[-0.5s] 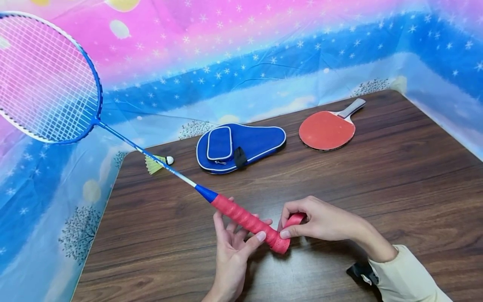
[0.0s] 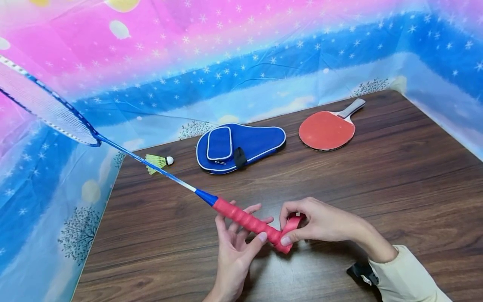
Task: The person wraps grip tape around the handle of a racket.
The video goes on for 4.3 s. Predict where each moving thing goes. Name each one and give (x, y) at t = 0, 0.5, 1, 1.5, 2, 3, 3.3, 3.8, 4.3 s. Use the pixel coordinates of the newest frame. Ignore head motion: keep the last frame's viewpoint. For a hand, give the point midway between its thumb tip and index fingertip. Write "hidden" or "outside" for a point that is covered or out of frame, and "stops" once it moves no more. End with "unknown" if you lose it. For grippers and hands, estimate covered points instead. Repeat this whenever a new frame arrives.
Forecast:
blue and white badminton racket: (140, 159) (136, 158) (132, 157) (133, 154) (132, 169) (120, 191) (120, 193) (128, 188) (139, 180)
red grip tape: (291, 226) (289, 229) (290, 224) (289, 228) (294, 231) (279, 223) (277, 225) (282, 233) (293, 243)
left hand: (244, 213) (244, 211) (241, 209) (243, 214) (248, 215) (239, 211) (238, 211) (244, 214) (258, 221)
right hand: (278, 231) (278, 235) (277, 231) (273, 232) (278, 235) (278, 221) (276, 223) (276, 228) (287, 238)

